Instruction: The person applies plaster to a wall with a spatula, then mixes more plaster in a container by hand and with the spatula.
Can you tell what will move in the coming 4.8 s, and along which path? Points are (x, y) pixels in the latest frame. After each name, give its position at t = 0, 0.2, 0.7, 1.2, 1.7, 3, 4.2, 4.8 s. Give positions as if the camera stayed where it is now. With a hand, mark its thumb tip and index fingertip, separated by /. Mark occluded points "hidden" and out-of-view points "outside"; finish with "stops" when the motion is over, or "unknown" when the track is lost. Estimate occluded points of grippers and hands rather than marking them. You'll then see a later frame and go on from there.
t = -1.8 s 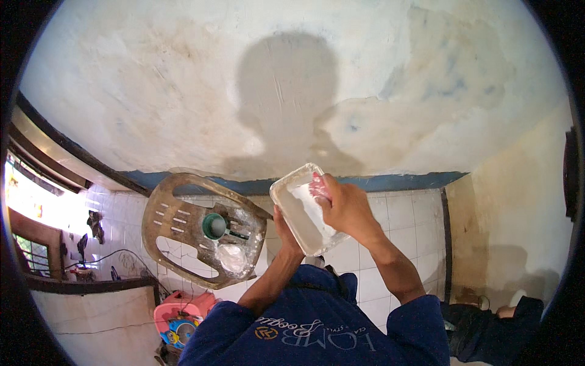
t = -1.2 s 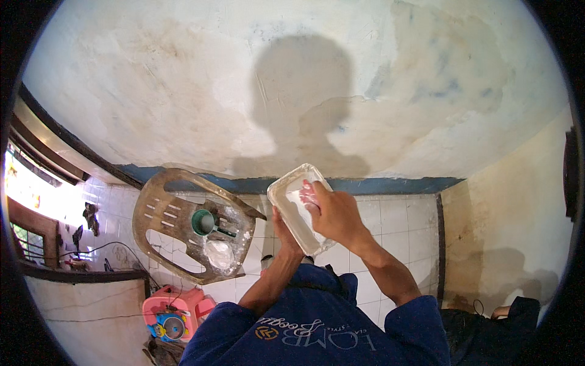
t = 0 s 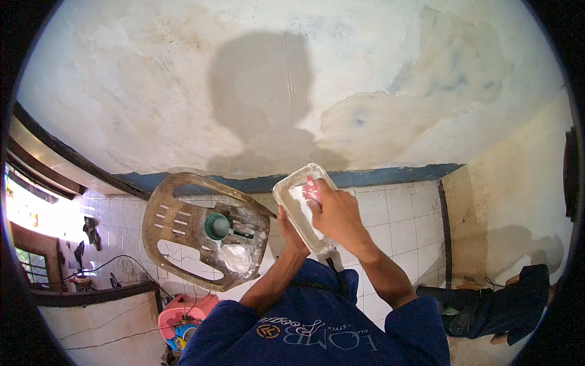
red-handled plaster spatula: (310, 194) (324, 183) (322, 184) (319, 184) (325, 182) (309, 190) (315, 184) (312, 183)
right hand: (313, 203)/(318, 187) (327, 191)/(331, 176) (328, 194)/(327, 179) (319, 192)/(324, 177) (329, 187)/(333, 172) (312, 196)/(316, 180) (315, 194)/(319, 182) (316, 192)/(321, 178)

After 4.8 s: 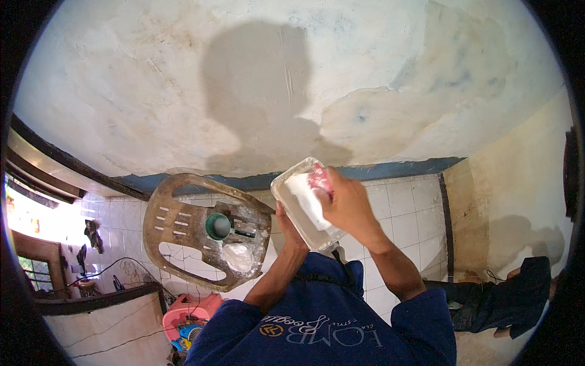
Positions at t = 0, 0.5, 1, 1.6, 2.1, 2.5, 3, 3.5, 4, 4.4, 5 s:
red-handled plaster spatula: (316, 185) (321, 185) (318, 189) (316, 187) (328, 184) (318, 186) (317, 187) (321, 186) (318, 188) (311, 192) (338, 185)
right hand: (321, 195)/(325, 179) (320, 195)/(323, 177) (319, 198)/(323, 183) (323, 195)/(325, 180) (330, 192)/(335, 178) (326, 193)/(331, 177) (325, 194)/(331, 178) (324, 195)/(328, 179) (320, 200)/(325, 182) (318, 199)/(324, 183) (343, 187)/(352, 178)

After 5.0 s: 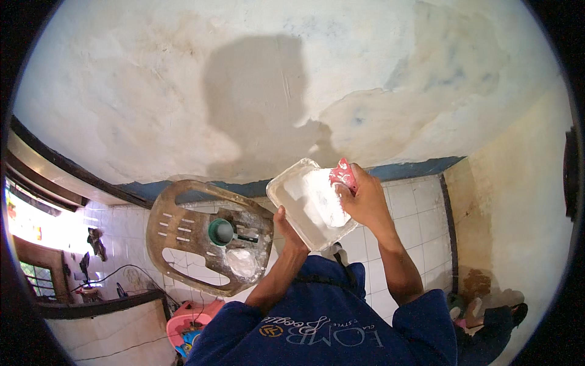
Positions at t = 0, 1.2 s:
red-handled plaster spatula: (335, 184) (345, 194)
right hand: (340, 186)/(348, 177) (351, 192)/(352, 180)

